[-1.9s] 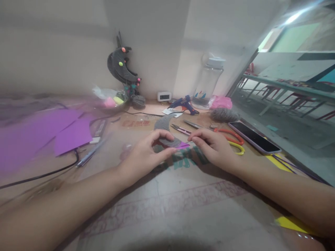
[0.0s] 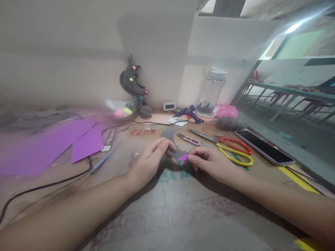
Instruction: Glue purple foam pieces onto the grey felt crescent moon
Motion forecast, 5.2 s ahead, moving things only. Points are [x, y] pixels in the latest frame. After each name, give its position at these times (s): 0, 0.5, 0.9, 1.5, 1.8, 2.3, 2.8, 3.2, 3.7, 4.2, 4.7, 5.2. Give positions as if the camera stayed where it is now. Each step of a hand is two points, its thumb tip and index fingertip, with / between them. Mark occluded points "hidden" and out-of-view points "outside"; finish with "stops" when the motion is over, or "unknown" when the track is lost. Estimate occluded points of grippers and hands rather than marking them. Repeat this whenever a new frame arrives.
grey crescent moon with purple tip: [170, 139] [184, 150] [177, 139] [173, 139] [167, 134] [163, 130] [164, 131] [165, 132] [166, 132] [166, 132] [167, 135] [172, 140]
grey yarn skein: [230, 124] [230, 124] [230, 124] [230, 124] [230, 124] [228, 124] [220, 120] [214, 123] [215, 123] [219, 116] [220, 121] [218, 123]
left hand: [169, 140]/[173, 152] [176, 145]/[174, 149] [169, 140]/[176, 155] [174, 142]/[170, 151] [170, 137]/[165, 146] [166, 135]/[161, 143] [166, 137]/[162, 144] [168, 136]/[163, 144] [168, 136]/[163, 145] [167, 137]/[164, 145] [168, 137]/[165, 146] [170, 141]/[165, 149]
right hand: [186, 156]/[190, 165] [194, 144]/[194, 150] [190, 155]/[191, 162] [187, 158]/[191, 162] [191, 156]/[185, 140] [219, 122]/[218, 129] [229, 150]/[204, 133] [225, 123]/[226, 126] [227, 120]/[227, 126] [259, 90]/[252, 102] [234, 110]/[231, 114] [180, 163]/[173, 145]

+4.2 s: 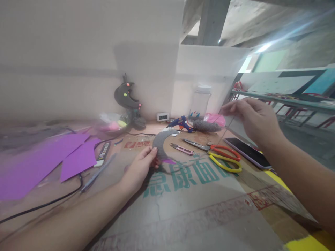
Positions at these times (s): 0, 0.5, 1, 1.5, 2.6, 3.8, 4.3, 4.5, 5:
grey crescent moon with purple tip: [159, 144] [160, 146] [164, 151] [166, 154] [165, 150] [164, 150] [164, 149] [163, 146] [155, 155]
left hand: [159, 148]/[157, 156] [160, 148]/[158, 157] [162, 152]/[159, 160] [164, 154]/[159, 163] [165, 152]/[160, 161] [164, 152]/[159, 160] [164, 152]/[159, 159] [165, 152]/[160, 158] [168, 157]/[166, 163]
right hand: [234, 104]/[231, 114] [216, 122]/[215, 125] [173, 174]/[167, 156] [176, 168]/[179, 170] [173, 170]/[172, 166] [181, 159]/[175, 155] [179, 158]/[177, 162] [176, 165]/[178, 166] [176, 175]/[175, 176]

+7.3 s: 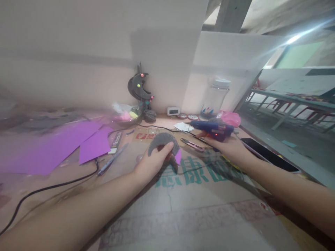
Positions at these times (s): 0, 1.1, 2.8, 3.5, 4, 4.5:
blue hot glue gun: [213, 128] [207, 161] [207, 160] [208, 156] [209, 155] [218, 137]
right hand: [204, 136]/[201, 135] [197, 168]/[203, 169] [197, 166]/[203, 165] [198, 162]/[200, 161] [198, 161]/[199, 157] [210, 140]/[208, 152]

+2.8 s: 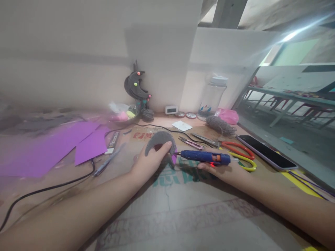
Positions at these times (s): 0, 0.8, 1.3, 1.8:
blue hot glue gun: [205, 158] [206, 154] [206, 153] [216, 134]
right hand: [195, 164]/[201, 163] [196, 160]/[198, 159] [197, 159]/[197, 154] [208, 137]/[206, 149]

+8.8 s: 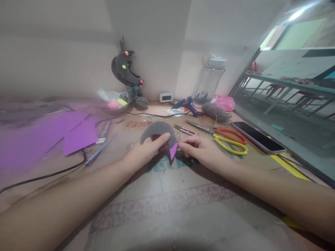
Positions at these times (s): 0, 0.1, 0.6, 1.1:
left hand: [168, 134]/[164, 148] [169, 134]/[166, 147] [174, 137]/[172, 144] [174, 137]/[169, 148]

